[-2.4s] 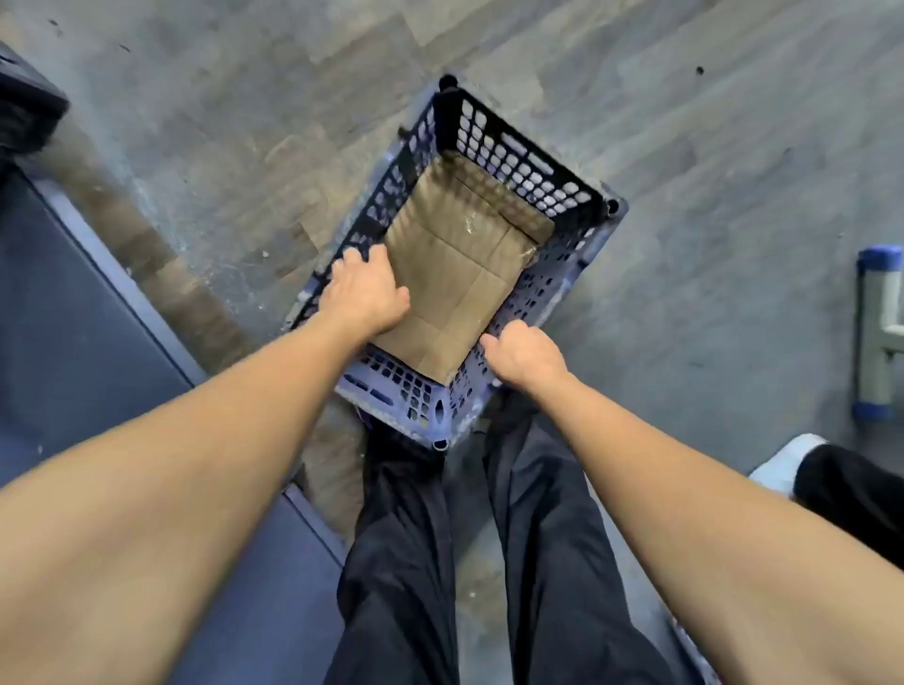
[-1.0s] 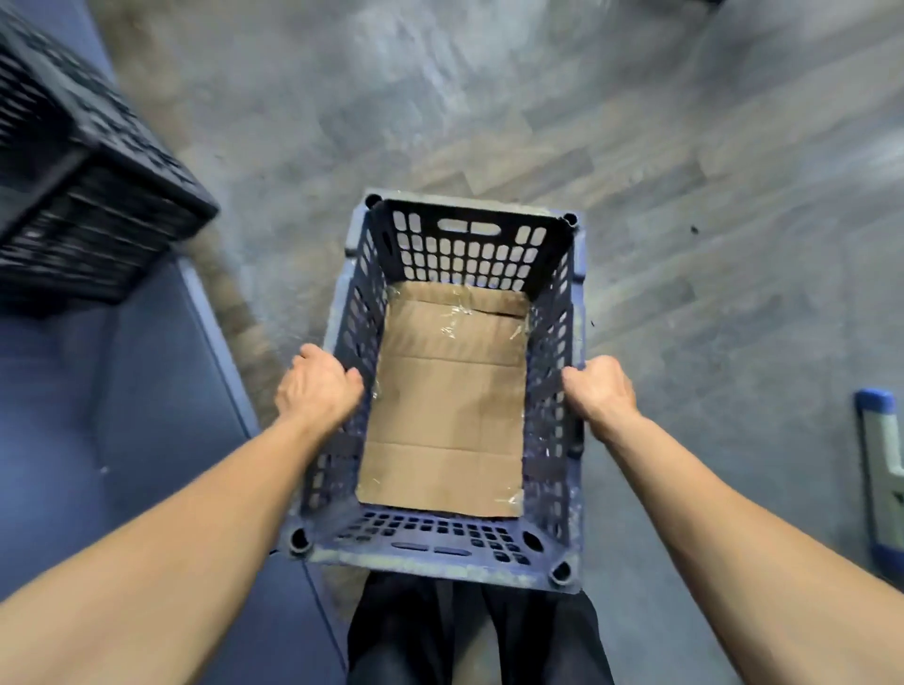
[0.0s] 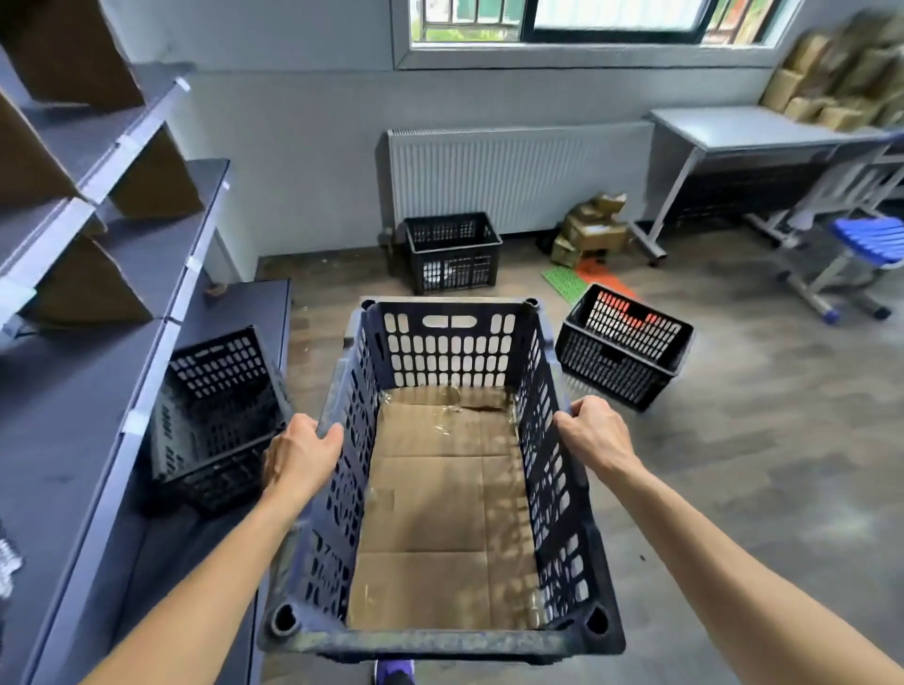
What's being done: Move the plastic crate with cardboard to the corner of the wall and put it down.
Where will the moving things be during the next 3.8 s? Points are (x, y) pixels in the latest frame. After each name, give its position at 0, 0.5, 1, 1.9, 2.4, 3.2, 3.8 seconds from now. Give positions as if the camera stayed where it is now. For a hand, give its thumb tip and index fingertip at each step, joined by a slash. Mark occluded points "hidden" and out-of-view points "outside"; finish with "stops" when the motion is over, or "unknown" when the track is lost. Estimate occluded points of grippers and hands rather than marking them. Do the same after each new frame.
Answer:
dark blue plastic crate lined with cardboard: (445, 480) (368, 400) (367, 320) (364, 217) (337, 180) (338, 145) (307, 128)
left hand: (334, 423)/(312, 448) (275, 340)/(260, 362) (280, 284)/(268, 299) (299, 202)/(292, 207) (280, 167)/(274, 178) (283, 144)/(281, 144) (264, 137)/(259, 140)
right hand: (563, 418)/(565, 433) (486, 341)/(489, 360) (460, 270)/(461, 284) (431, 193)/(431, 191) (398, 162)/(398, 164) (372, 127)/(376, 136) (336, 114)/(341, 112)

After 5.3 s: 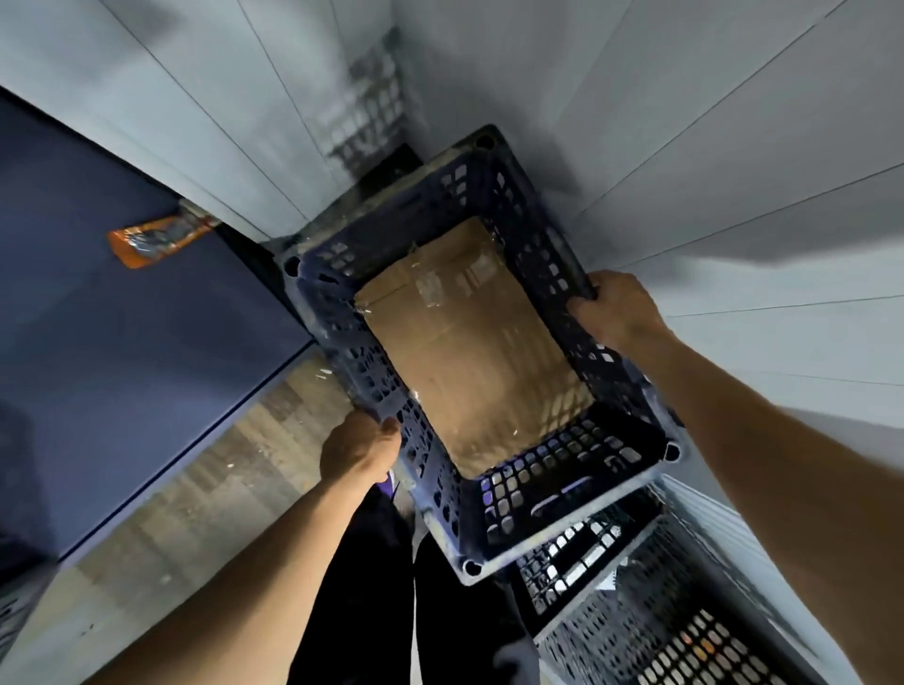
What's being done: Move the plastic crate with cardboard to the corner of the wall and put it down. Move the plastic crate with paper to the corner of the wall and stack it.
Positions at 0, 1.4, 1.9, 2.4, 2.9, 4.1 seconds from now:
dark blue plastic crate lined with cardboard: (477, 350) (463, 324) (468, 323) (480, 311) stops
left hand: (391, 416)/(383, 442) (431, 399)/(427, 411) (437, 406)/(421, 405) (463, 431)/(451, 420) (524, 535)/(511, 514) outside
right hand: (575, 302)/(577, 305) (529, 295)/(551, 255) (544, 354)/(558, 312) (539, 456)/(559, 439) (583, 605)/(594, 585) outside

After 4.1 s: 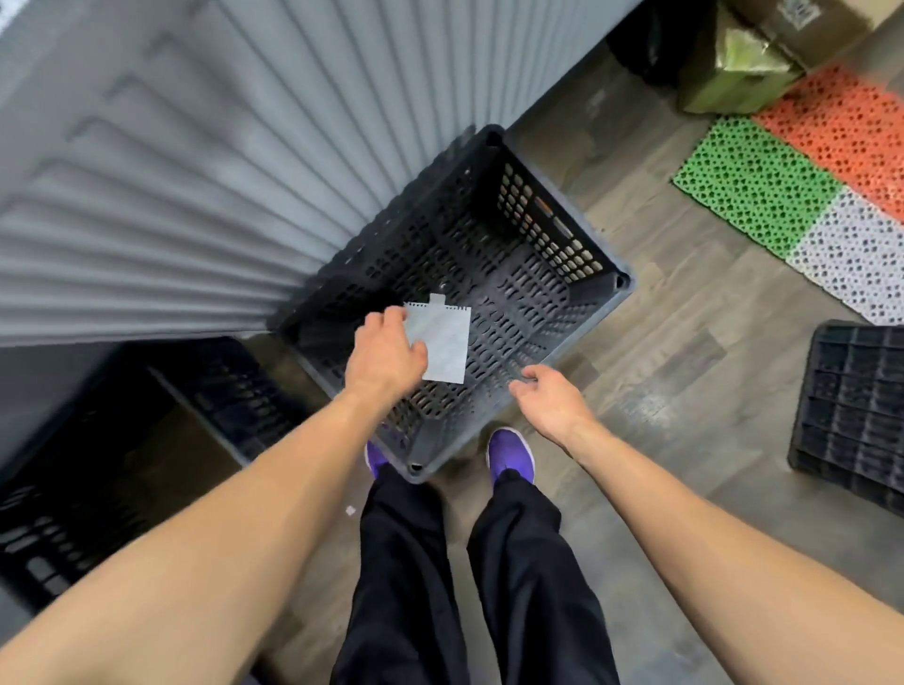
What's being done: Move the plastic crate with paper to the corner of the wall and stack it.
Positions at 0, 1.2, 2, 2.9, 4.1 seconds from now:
black plastic crate with white paper: (455, 299) (454, 335) (420, 442) (231, 677) (5, 619)
left hand: (417, 338)/(400, 313) (351, 279)/(343, 267) (244, 479)/(235, 482) outside outside
right hand: (514, 381)/(523, 372) (531, 402)/(535, 407) (556, 452)/(562, 456) outside outside

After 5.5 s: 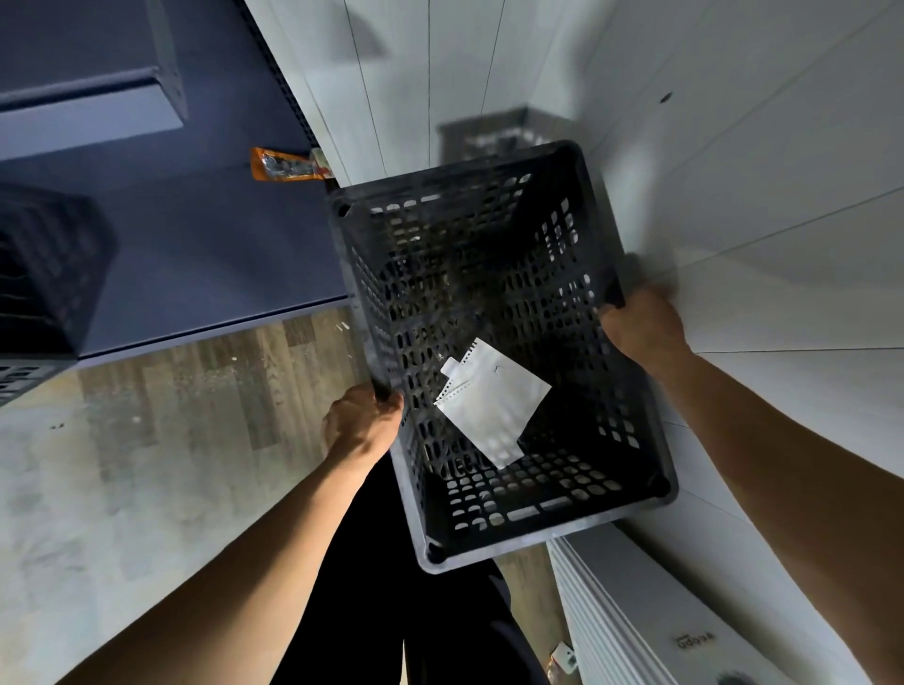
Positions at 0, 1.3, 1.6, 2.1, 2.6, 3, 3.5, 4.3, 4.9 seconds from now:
black plastic crate with white paper: (494, 356) (505, 355) (479, 335) (451, 346) (466, 379) (454, 378) (448, 350) (460, 366) (479, 358)
left hand: (401, 380)/(392, 393) (396, 361)/(368, 347) (398, 364)/(388, 336) (380, 369)/(388, 330) (392, 396)/(398, 380) (401, 411)/(398, 383) (416, 400)/(413, 374) (411, 411)/(402, 385) (410, 415)/(404, 386)
right hand: (604, 307)/(612, 319) (508, 396)/(535, 354) (422, 403)/(438, 404) (385, 411)/(399, 427) (410, 505)/(430, 485) (408, 501)/(430, 471) (438, 490)/(446, 477) (428, 501)/(443, 484) (421, 462)/(439, 473)

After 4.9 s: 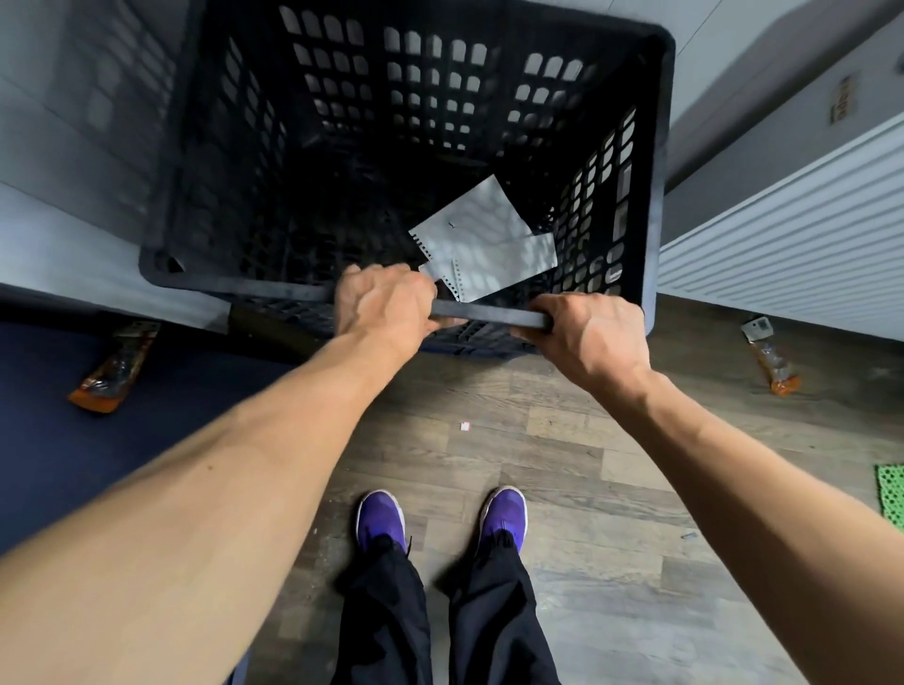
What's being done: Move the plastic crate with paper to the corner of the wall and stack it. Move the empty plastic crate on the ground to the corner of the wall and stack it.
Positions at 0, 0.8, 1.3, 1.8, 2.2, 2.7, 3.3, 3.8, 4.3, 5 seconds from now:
black plastic crate with white paper: (417, 169) (423, 154) (434, 166) (511, 160) stops
left hand: (452, 320)/(416, 313) (470, 314)/(417, 311) (462, 320)/(426, 284) (546, 365)/(528, 313) (727, 500)/(682, 412) outside unknown
right hand: (510, 323)/(532, 315) (508, 324)/(544, 326) (516, 331)/(530, 312) (586, 381)/(587, 326) (757, 517)/(750, 425) outside outside outside outside outside

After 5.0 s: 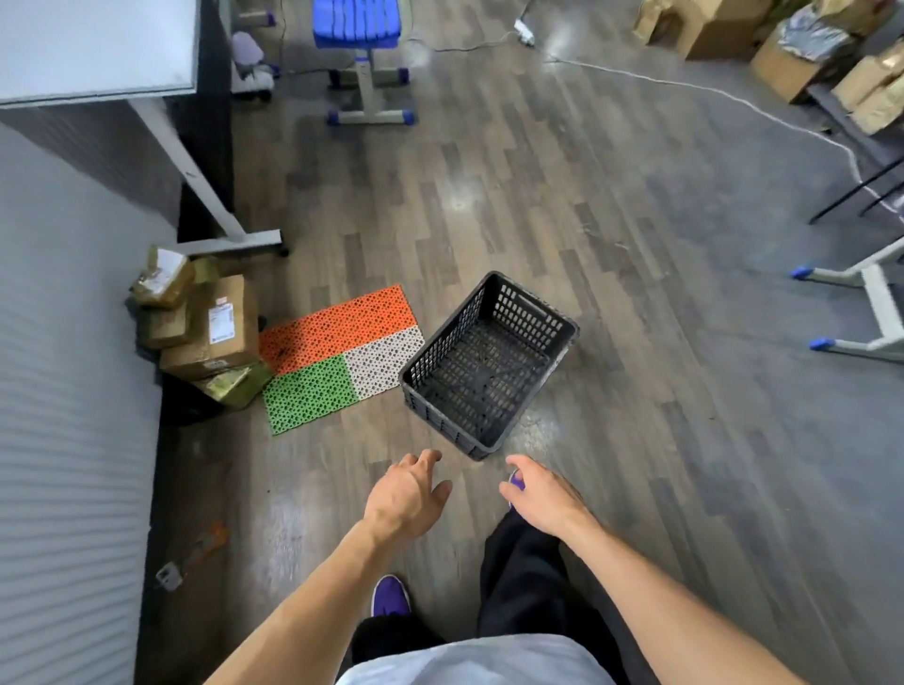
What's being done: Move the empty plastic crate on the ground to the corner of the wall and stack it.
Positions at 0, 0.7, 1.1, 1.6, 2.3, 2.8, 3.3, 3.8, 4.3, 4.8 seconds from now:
empty black plastic crate: (487, 364) (487, 364) (487, 364) (487, 364) (482, 359) (468, 357) (474, 429) (429, 450) (358, 568) outside
left hand: (448, 478)/(435, 451) (496, 426)/(482, 418) (470, 435)/(458, 433) (473, 427)/(459, 426) (494, 435)/(494, 434) (448, 411)/(445, 411) (442, 419)/(433, 410) (408, 463)/(396, 464) (344, 634)/(330, 660) outside
right hand: (501, 483)/(509, 457) (532, 401)/(528, 394) (513, 428)/(511, 420) (512, 425)/(513, 417) (531, 405)/(518, 400) (504, 363)/(498, 367) (465, 390)/(460, 393) (423, 445)/(420, 435) (380, 570)/(365, 558) outside

